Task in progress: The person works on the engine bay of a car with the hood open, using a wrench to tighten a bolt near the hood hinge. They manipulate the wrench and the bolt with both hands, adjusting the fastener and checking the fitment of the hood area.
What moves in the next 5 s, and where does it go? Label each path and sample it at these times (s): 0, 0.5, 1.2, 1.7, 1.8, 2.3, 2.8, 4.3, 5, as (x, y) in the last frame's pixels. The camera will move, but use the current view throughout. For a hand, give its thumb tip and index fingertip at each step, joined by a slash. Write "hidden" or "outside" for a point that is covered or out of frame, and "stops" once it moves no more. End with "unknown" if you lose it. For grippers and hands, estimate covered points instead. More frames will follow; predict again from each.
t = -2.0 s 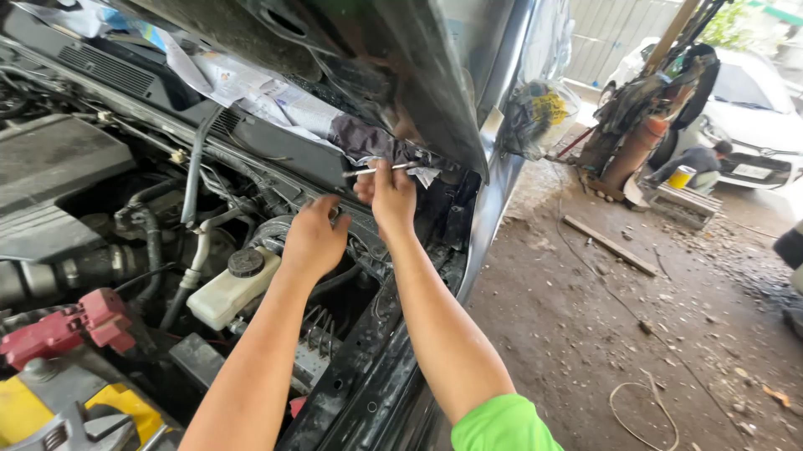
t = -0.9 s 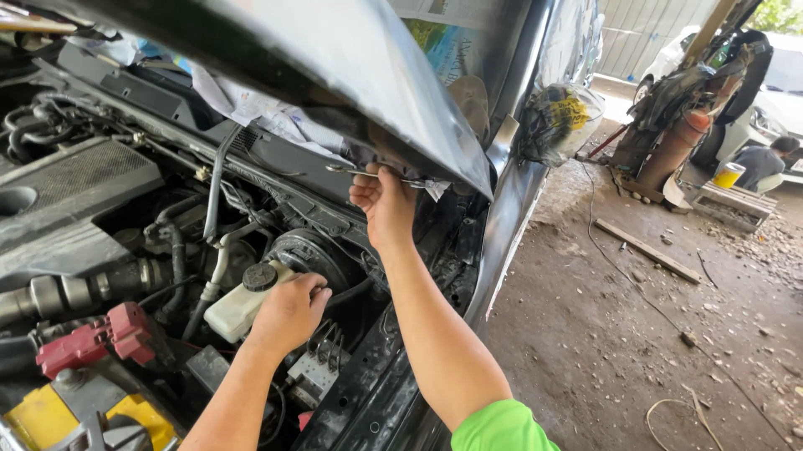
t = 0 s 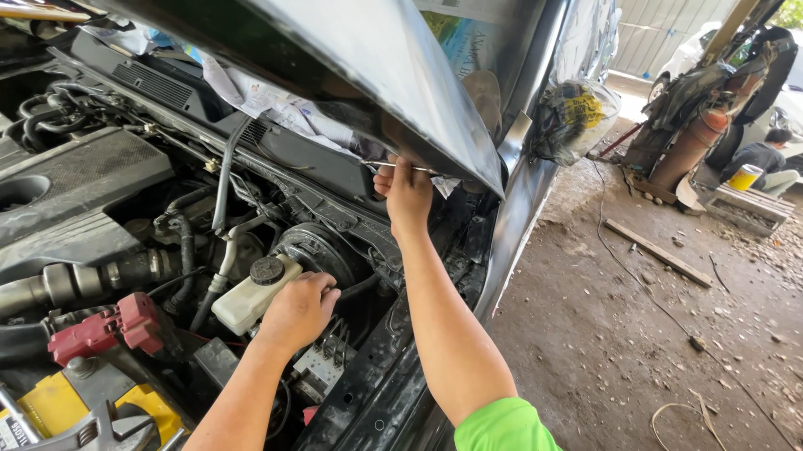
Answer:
small silver combination wrench: (399, 167) (380, 158) (392, 164) (400, 168) (397, 163) hidden hidden hidden hidden
left hand: (336, 291)/(331, 287) (333, 291)/(329, 287) (332, 290)/(328, 286) (330, 294)/(326, 290) (330, 293)/(326, 290) (330, 296)/(325, 293) (330, 294)/(327, 291) (417, 168)/(413, 156) (407, 168)/(400, 151)
right hand: (404, 155)/(391, 159) (403, 156)/(389, 153) (415, 163)/(405, 159) (401, 155)/(394, 156) (398, 152)/(390, 155) (410, 148)/(404, 153) (404, 148)/(398, 143) (404, 177)/(408, 164) (431, 178)/(434, 169)

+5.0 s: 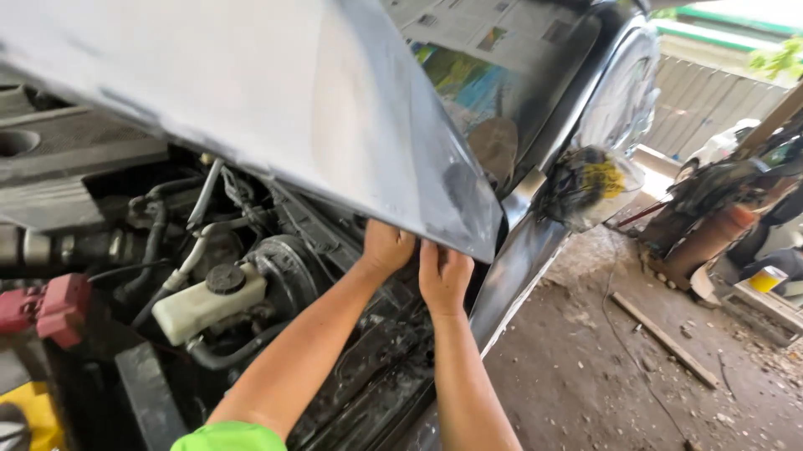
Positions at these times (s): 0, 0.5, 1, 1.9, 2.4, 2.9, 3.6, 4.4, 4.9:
left hand: (412, 218)/(409, 199) (413, 231)/(416, 209) (420, 223)/(416, 186) (422, 234)/(414, 224) (399, 251)/(404, 227) (385, 219)/(386, 203) (422, 228)/(428, 218) (402, 208)/(408, 207) (402, 194)/(406, 197)
right hand: (431, 239)/(436, 229) (431, 239)/(432, 228) (428, 236)/(428, 232) (420, 242)/(423, 248) (418, 240)/(408, 233) (393, 241)/(388, 232) (431, 236)/(437, 225) (441, 231)/(427, 230) (404, 243)/(414, 237)

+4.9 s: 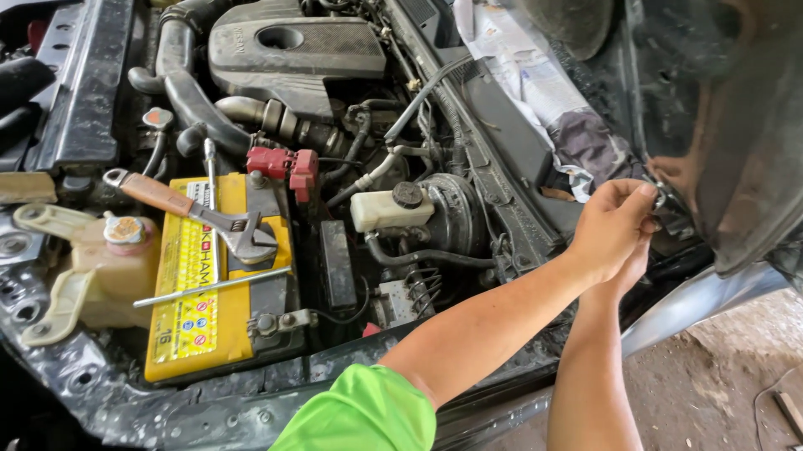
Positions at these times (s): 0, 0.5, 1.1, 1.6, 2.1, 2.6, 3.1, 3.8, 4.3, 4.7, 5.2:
small silver combination wrench: hidden hidden (636, 229) (613, 209) (581, 224) (579, 229) (569, 231) (561, 237) (543, 265) (562, 313) (556, 409)
small metal flange nut: (657, 195) (655, 190) hidden hidden hidden (445, 179) (449, 157) (438, 142) (484, 231) (519, 284) (499, 353)
left hand: (651, 189)/(650, 194) (645, 189)/(657, 196) (611, 195)/(616, 208) (418, 183)/(417, 178) (448, 188)/(444, 200) (446, 179)/(454, 178) (451, 162)/(459, 152) (439, 143)/(449, 135) (475, 233)/(488, 228) (496, 281)/(518, 274) (476, 341)/(501, 335)
right hand: (598, 239)/(610, 237) (594, 241)/(599, 239) (612, 225)/(608, 224) (599, 213)/(596, 209) (565, 229)/(563, 224) (567, 238)/(567, 235) (557, 241)/(559, 239) (549, 246)/(547, 246) (527, 272)/(526, 265) (527, 302)/(531, 294) (506, 378)/(519, 368)

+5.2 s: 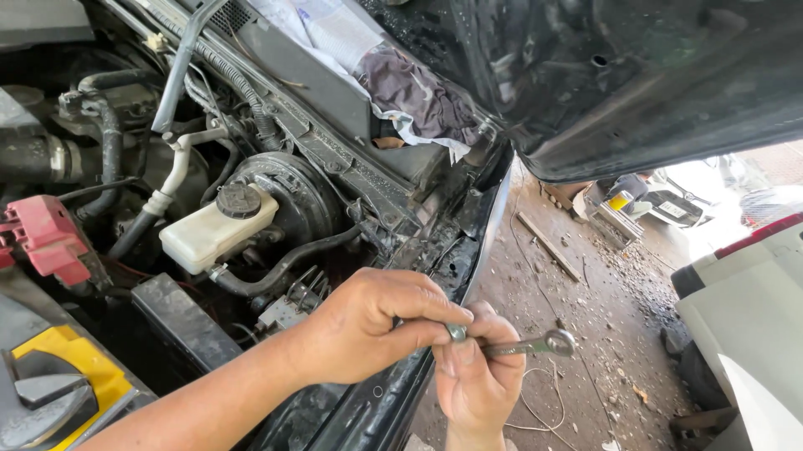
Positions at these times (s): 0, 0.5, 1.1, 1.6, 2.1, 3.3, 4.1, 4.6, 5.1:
small silver combination wrench: (517, 347) (533, 360) (529, 359) (524, 357) (524, 357) (512, 344) (468, 321) (463, 299) (481, 276)
small metal flange nut: (457, 332) (470, 346) (473, 347) (471, 351) (474, 355) (478, 356) (432, 321) (423, 304) (386, 278)
left hand: (441, 337)/(467, 320) (460, 359)/(479, 336) (463, 360)/(475, 339) (465, 366)/(466, 347) (468, 373)/(467, 355) (480, 372)/(492, 340) (428, 327)/(435, 315) (414, 309)/(414, 300) (384, 282)/(388, 271)
right hand: (464, 346)/(468, 330) (480, 361)/(479, 345) (487, 363)/(474, 347) (485, 362)/(472, 346) (483, 361)/(473, 342) (472, 368)/(473, 342) (446, 326)/(430, 314) (445, 304)/(426, 296) (485, 282)/(470, 260)

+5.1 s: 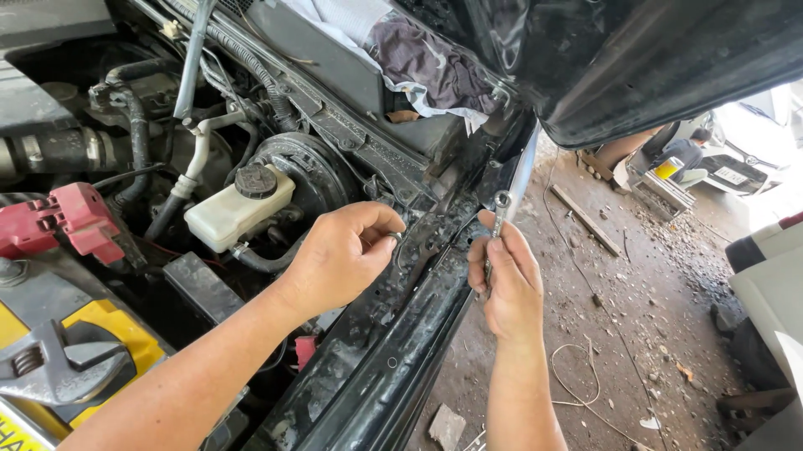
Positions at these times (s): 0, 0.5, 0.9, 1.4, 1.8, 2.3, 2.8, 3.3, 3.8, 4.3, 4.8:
small silver combination wrench: (494, 236) (435, 220) (453, 204) (469, 210) (465, 209) (466, 210) (466, 206) (465, 140) (450, 84) (435, 61) (415, 48)
small metal flange nut: (395, 237) (442, 146) (470, 91) (476, 83) (473, 85) (478, 87) (482, 84) hidden hidden hidden hidden
left hand: (394, 241)/(398, 230) (418, 152)/(418, 149) (459, 87)/(462, 82) (463, 86)/(467, 78) (462, 86)/(468, 81) (473, 87)/(468, 79) (469, 77)/(476, 82) (424, 98)/(421, 104) (354, 90)/(358, 91) (376, 89)/(376, 93) (365, 52)/(379, 77)
right hand: (498, 241)/(484, 221) (442, 235)/(445, 211) (451, 219)/(451, 199) (467, 223)/(463, 202) (464, 222)/(461, 200) (465, 221)/(460, 202) (464, 220)/(460, 201) (457, 146)/(448, 136) (447, 67)/(438, 66) (430, 37)/(420, 39) (425, 39)/(411, 47)

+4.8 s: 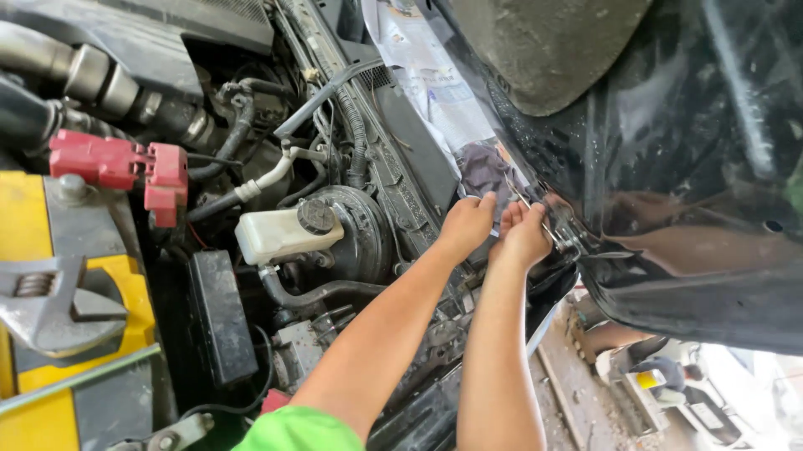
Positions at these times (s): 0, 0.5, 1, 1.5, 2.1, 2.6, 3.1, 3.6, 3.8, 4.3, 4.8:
small silver combination wrench: (527, 208) (520, 205) (528, 224) (536, 242) (536, 235) (528, 218) hidden hidden hidden (530, 238) (524, 230)
left hand: (490, 195)/(487, 215) (513, 175)/(517, 193) (535, 227)/(522, 230) (510, 220)/(493, 221) (514, 221)/(503, 229) (506, 194)/(506, 208) (533, 238)/(519, 225) (536, 236)/(515, 226) (540, 226)/(520, 217) (488, 221)/(482, 219) (492, 205)/(480, 217)
right hand: (540, 207)/(523, 205) (525, 218)/(528, 214) (541, 229)/(523, 235) (523, 224)/(519, 221) (528, 224)/(523, 222) (534, 215)/(527, 209) (532, 232)/(528, 226) (545, 228)/(531, 235) (547, 226)/(538, 235) (518, 217)/(510, 216) (510, 208)/(502, 209)

